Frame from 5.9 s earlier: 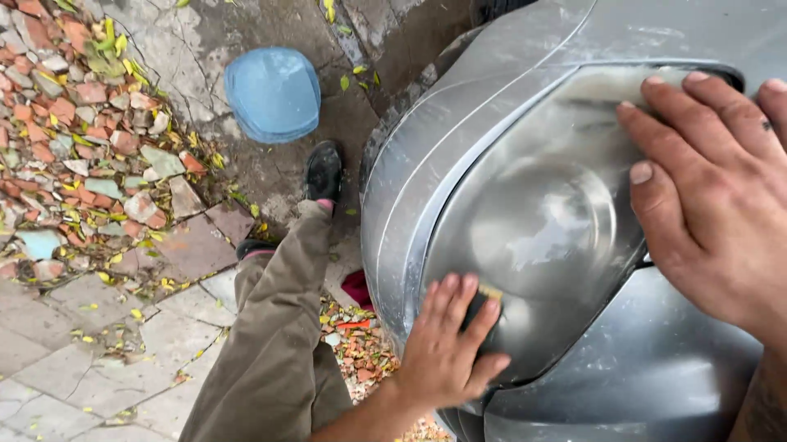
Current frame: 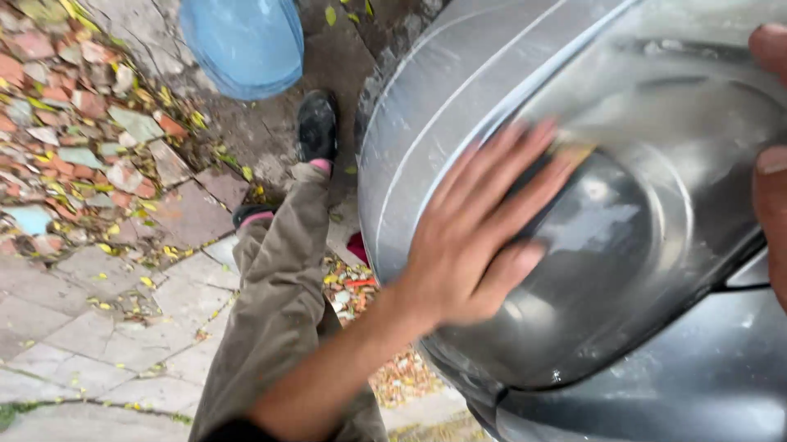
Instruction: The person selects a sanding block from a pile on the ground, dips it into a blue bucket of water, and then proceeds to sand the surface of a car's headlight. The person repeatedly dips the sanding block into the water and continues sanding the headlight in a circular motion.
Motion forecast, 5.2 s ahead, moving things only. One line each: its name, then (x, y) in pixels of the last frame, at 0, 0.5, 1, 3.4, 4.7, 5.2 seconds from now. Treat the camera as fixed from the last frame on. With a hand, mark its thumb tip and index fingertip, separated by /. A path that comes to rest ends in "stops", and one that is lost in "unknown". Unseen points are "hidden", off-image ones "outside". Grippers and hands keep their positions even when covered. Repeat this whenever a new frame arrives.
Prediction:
black and yellow sanding block: (550, 184) (475, 295) (573, 234) (574, 319) (737, 79) (596, 210)
left hand: (543, 245)/(564, 175) (504, 345)/(506, 298) (594, 290)/(614, 226) (609, 352)/(644, 307) (737, 163)/outside (611, 284)/(635, 204)

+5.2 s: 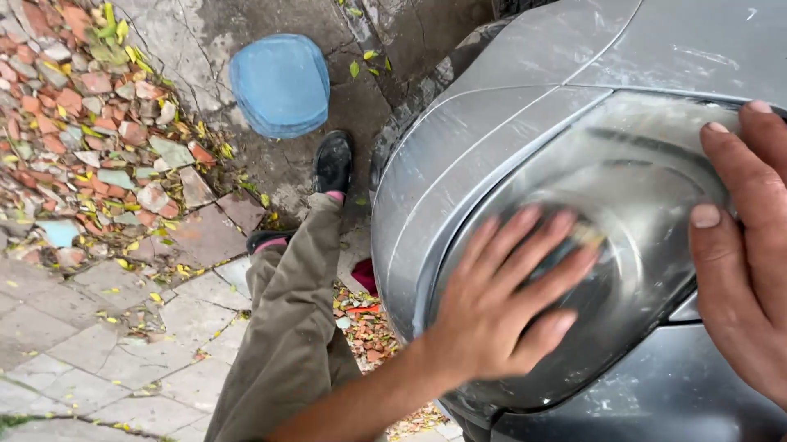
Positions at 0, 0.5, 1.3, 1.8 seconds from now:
black and yellow sanding block: (561, 255) (460, 322) (329, 154) (288, 101)
left hand: (571, 315)/(589, 253) (471, 367)/(487, 324) (276, 73)/(284, 78) (271, 84)/(292, 74)
right hand: (717, 209)/(718, 140) (653, 201)/(647, 150) (296, 81)/(292, 80) (307, 106)/(313, 94)

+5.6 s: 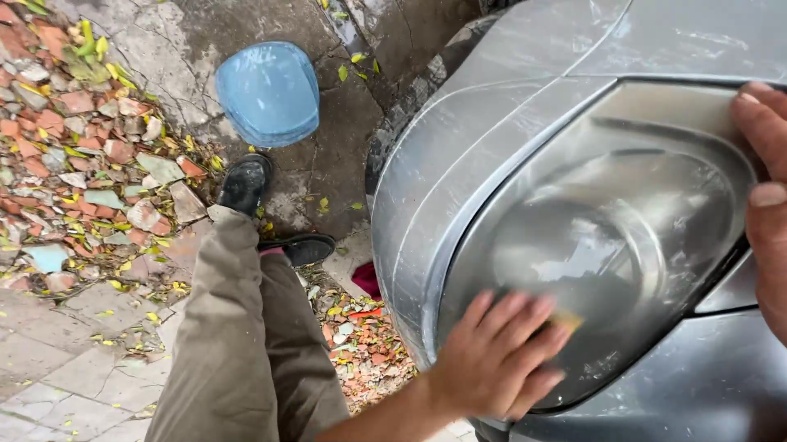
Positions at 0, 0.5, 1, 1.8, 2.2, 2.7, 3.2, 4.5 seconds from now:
black and yellow sanding block: (542, 334) (634, 157) (525, 292) (516, 265) (527, 259) (520, 286) (644, 165) (702, 173)
left hand: (573, 368)/(573, 309) (652, 237)/(657, 159) (548, 339)/(558, 285) (530, 304)/(538, 245) (543, 305)/(554, 244) (543, 311)/(549, 246) (626, 207)/(658, 142) (687, 264)/(728, 188)

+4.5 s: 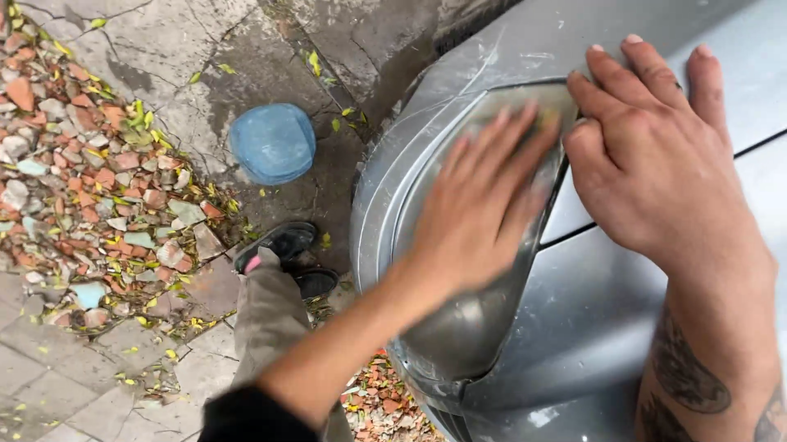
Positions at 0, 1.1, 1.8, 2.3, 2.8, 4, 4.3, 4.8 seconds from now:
black and yellow sanding block: (526, 145) (514, 241) (466, 328) (499, 238) (503, 178) (451, 190) (447, 207) (449, 192)
left hand: (536, 215)/(545, 153) (527, 279)/(536, 231) (481, 354)/(486, 337) (509, 277)/(524, 236) (518, 232)/(522, 176) (460, 258)/(457, 204) (454, 257)/(459, 208) (457, 249)/(461, 197)
right hand: (599, 135)/(588, 91) (589, 120)/(574, 81) (591, 108)/(563, 117) (585, 144)/(564, 149) (576, 139)/(530, 125) (537, 170)/(495, 122) (534, 181)/(499, 134) (539, 178)/(503, 126)

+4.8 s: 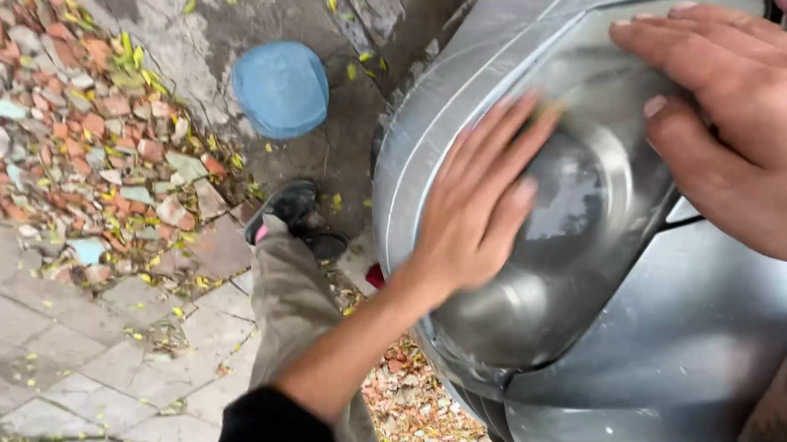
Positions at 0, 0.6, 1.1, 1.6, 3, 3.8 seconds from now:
black and yellow sanding block: (523, 135) (453, 282) (511, 143) (515, 127) hidden (492, 273)
left hand: (525, 210)/(537, 142) (478, 298)/(473, 249) (520, 199)/(533, 135) (519, 192)/(532, 123) (486, 299)/(473, 238) (515, 319)/(520, 259)
right hand: (671, 114)/(634, 33) (666, 100)/(622, 17) (669, 109)/(627, 25) (658, 119)/(611, 39) (628, 99)/(605, 20) (627, 119)/(604, 48)

